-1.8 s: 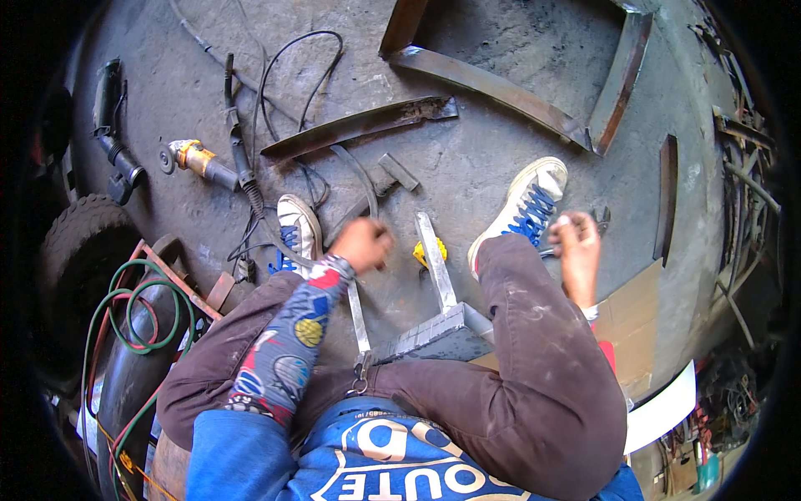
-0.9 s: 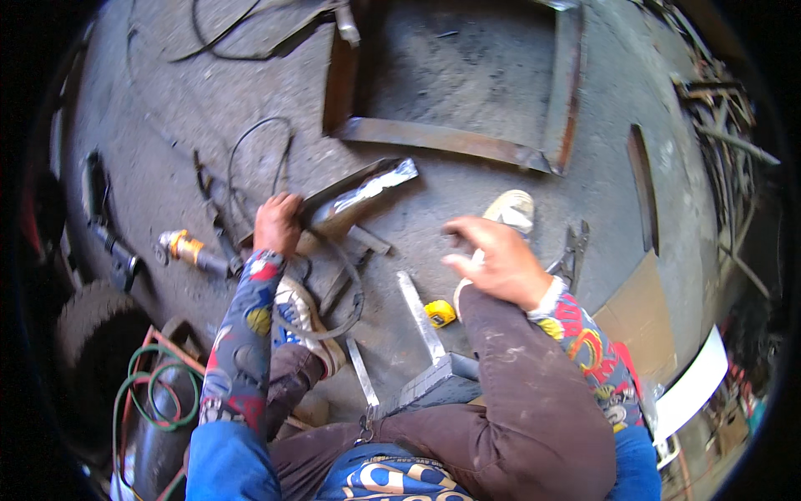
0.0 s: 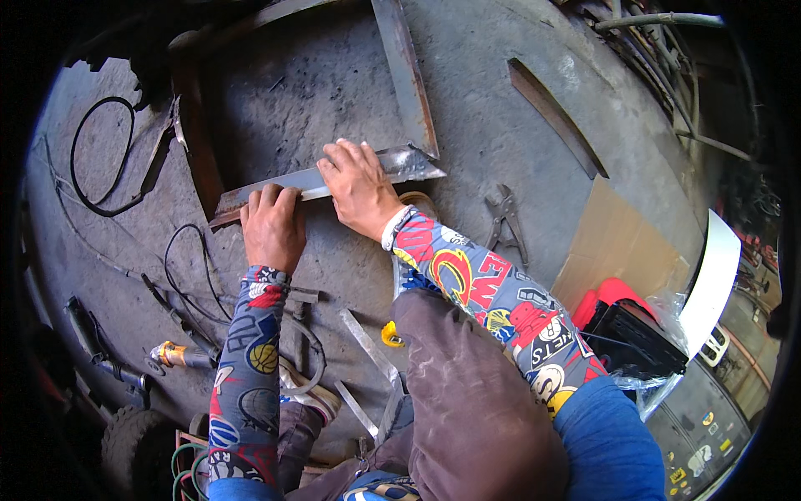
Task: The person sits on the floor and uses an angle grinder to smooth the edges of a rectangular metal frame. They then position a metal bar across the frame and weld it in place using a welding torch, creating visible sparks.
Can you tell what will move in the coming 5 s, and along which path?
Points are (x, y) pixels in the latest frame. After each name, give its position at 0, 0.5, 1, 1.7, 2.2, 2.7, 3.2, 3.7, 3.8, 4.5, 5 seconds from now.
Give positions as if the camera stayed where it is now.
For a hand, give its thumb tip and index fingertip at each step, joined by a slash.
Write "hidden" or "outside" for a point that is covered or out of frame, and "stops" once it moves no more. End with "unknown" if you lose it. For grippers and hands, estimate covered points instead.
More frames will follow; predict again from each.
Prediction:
left hand: (299, 211)/(296, 193) (283, 212)/(293, 196) (287, 215)/(295, 199) (282, 202)/(284, 175) (287, 203)/(289, 178) (299, 223)/(282, 213) (265, 197)/(275, 197) (299, 204)/(280, 184) (297, 200)/(292, 174) (288, 209)/(288, 178) (292, 211)/(292, 181)
right hand: (333, 184)/(322, 161) (334, 184)/(322, 166) (326, 183)/(321, 174) (324, 184)/(319, 175) (364, 169)/(363, 163) (343, 184)/(323, 165) (354, 182)/(326, 156) (324, 181)/(324, 168) (321, 180)/(322, 170) (398, 197)/(388, 178) (410, 201)/(398, 172)

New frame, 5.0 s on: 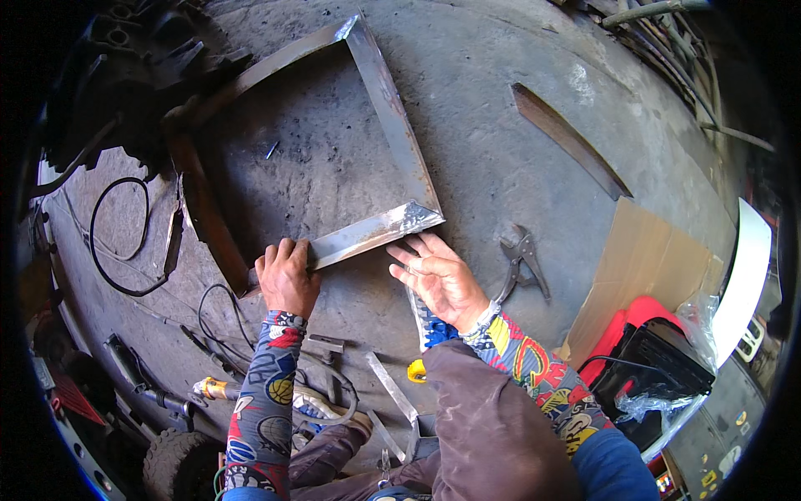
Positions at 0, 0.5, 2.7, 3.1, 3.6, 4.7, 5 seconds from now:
right hand: (418, 261)/(407, 226) (415, 264)/(400, 230) (398, 274)/(390, 238) (393, 272)/(391, 234) (415, 256)/(408, 224) (345, 244)/(342, 235) (365, 241)/(344, 222)

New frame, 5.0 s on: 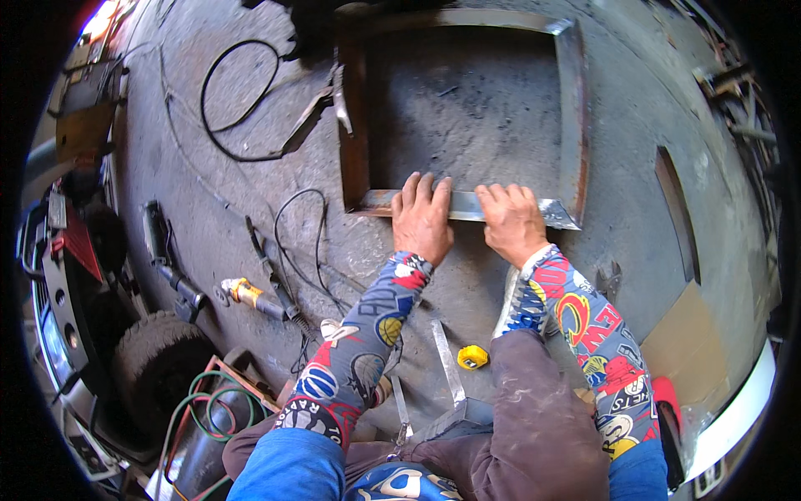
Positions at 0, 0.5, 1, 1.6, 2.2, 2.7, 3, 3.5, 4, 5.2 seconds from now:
steel angle bar with ground mitred end: (464, 207) (457, 202) (461, 200) (470, 205) (477, 205) (475, 204) (467, 197) (478, 199) (472, 203) (445, 194)
metal hammer: (393, 325) (385, 324) (411, 316) (464, 289) (515, 260) (511, 255) (443, 296) stops
left hand: (443, 215)/(448, 180) (418, 307)/(398, 297) (436, 309)/(422, 294) (500, 304)/(505, 292) (512, 284)/(520, 256) (497, 278)/(488, 275) (482, 270)/(478, 250) (521, 240)/(535, 218) (511, 243)/(538, 225) (413, 185)/(419, 184)
right hand: (492, 216)/(482, 189) (490, 218)/(488, 189) (484, 218)/(478, 190) (438, 204)/(437, 194) (434, 208)/(431, 192) (434, 205)/(433, 191) (433, 205)/(433, 190) (430, 209)/(429, 191) (438, 204)/(437, 190) (449, 208)/(434, 169)

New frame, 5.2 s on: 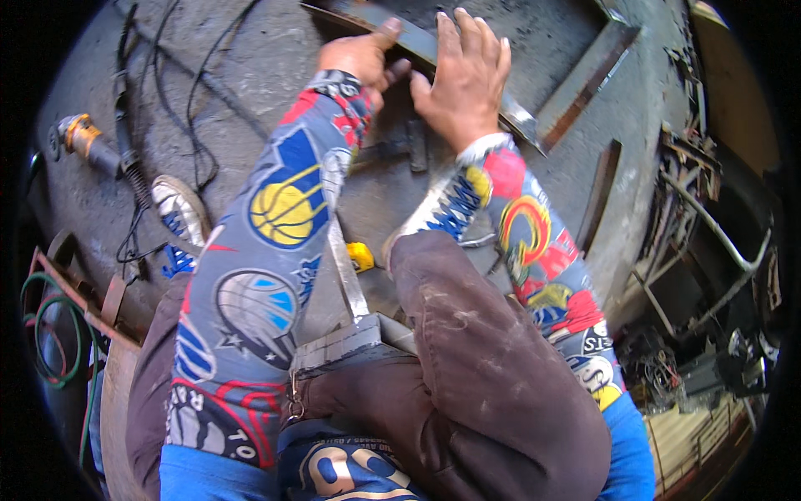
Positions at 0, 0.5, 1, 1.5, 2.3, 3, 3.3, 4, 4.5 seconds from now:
steel angle bar with ground mitred end: (428, 48) (447, 68) (446, 63) (425, 46) (434, 65) (442, 72) (433, 80) stops
black MIG welding torch: (123, 115) (123, 115) (123, 115) (123, 115) (122, 107) (434, 24) (553, 145) (539, 143) (544, 141)
left hand: (395, 19)/(392, 24) (391, 23)/(388, 27) (398, 23)/(387, 27) (407, 25)/(404, 37) (131, 132)/(119, 133) (379, 116)/(375, 90) (527, 170)/(498, 158) (513, 160)/(482, 168) (518, 160)/(487, 163)
right hand: (424, 63)/(446, 15) (534, 158)/(516, 128) (526, 165)/(521, 135) (442, 75)/(448, 34) (422, 69)/(433, 39) (412, 64)/(422, 46) (400, 62)/(412, 44) (400, 60)/(408, 58) (397, 59)/(408, 56)

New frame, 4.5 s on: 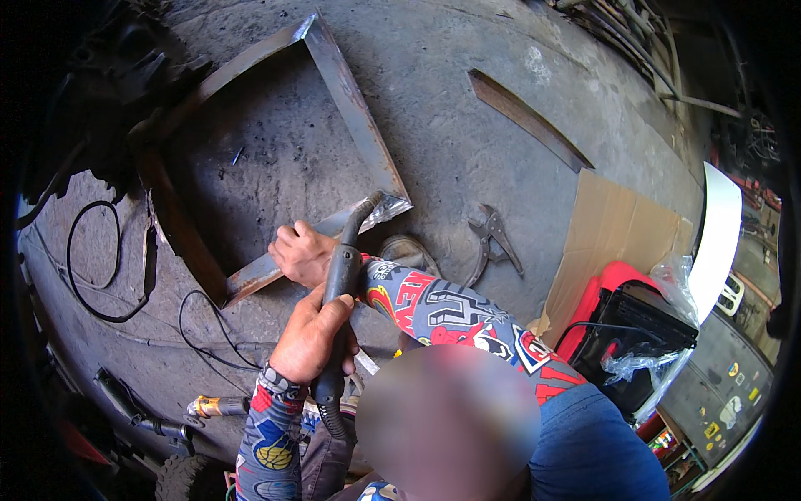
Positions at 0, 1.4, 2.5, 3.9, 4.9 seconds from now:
black MIG welding torch: (343, 271) (342, 275) (346, 297) (347, 274) (360, 287)
left hand: (347, 298)/(355, 298) (347, 298)/(356, 296) (351, 324)/(358, 313) (347, 296)/(357, 296) (357, 310)/(362, 311)

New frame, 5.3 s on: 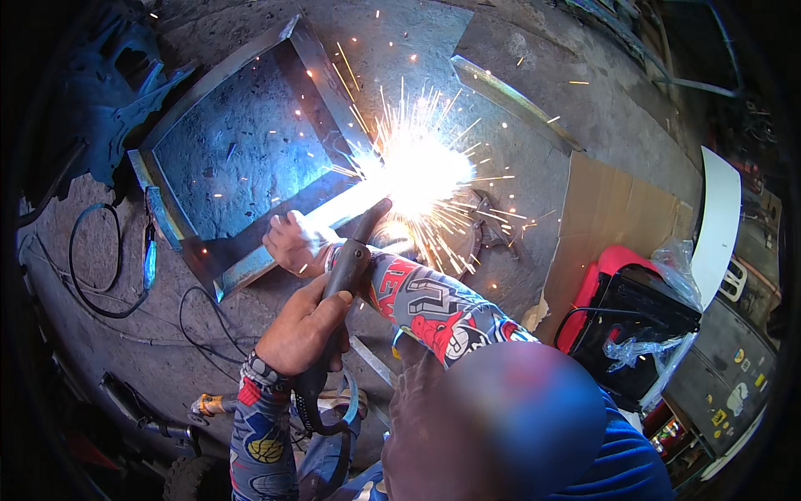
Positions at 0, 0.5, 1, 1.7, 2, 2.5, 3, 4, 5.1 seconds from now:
black MIG welding torch: (347, 269) (347, 268) (344, 269) (345, 268) (335, 262) (330, 254) (325, 241) (327, 247) (261, 308)
left hand: (346, 293)/(353, 295) (346, 293)/(351, 301) (342, 295)/(351, 295) (342, 291)/(351, 295) (330, 283)/(346, 277) (321, 263)/(336, 282) (310, 238)/(321, 263) (317, 248)/(322, 275) (244, 347)/(286, 315)

